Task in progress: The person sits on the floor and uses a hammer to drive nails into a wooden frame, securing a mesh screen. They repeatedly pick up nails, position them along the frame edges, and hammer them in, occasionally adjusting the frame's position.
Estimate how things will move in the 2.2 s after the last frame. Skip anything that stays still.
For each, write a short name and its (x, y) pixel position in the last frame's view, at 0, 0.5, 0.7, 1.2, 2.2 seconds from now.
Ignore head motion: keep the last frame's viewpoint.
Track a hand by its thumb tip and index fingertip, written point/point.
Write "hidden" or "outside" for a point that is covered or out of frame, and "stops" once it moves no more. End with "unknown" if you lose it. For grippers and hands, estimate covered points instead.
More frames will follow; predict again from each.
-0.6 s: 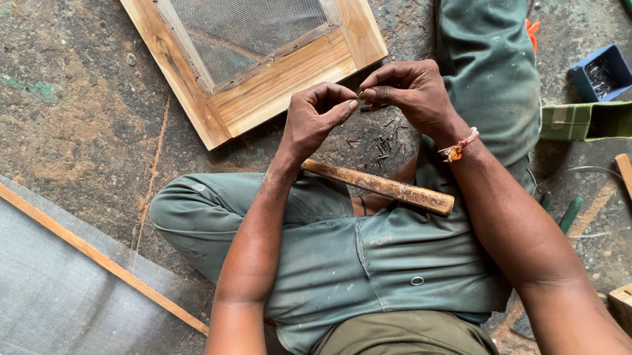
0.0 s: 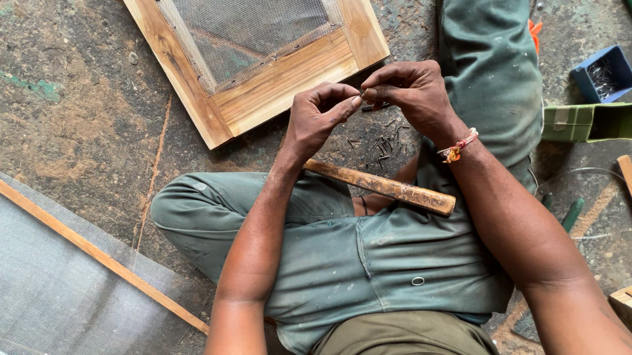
left hand: (357, 103)/(357, 97) (355, 99)/(356, 97) (350, 99)/(353, 100) (359, 127)/(355, 127) (348, 133)/(341, 127)
right hand: (370, 91)/(366, 84) (368, 90)/(364, 81) (372, 87)/(367, 69) (377, 77)/(372, 63) (400, 122)/(398, 121)

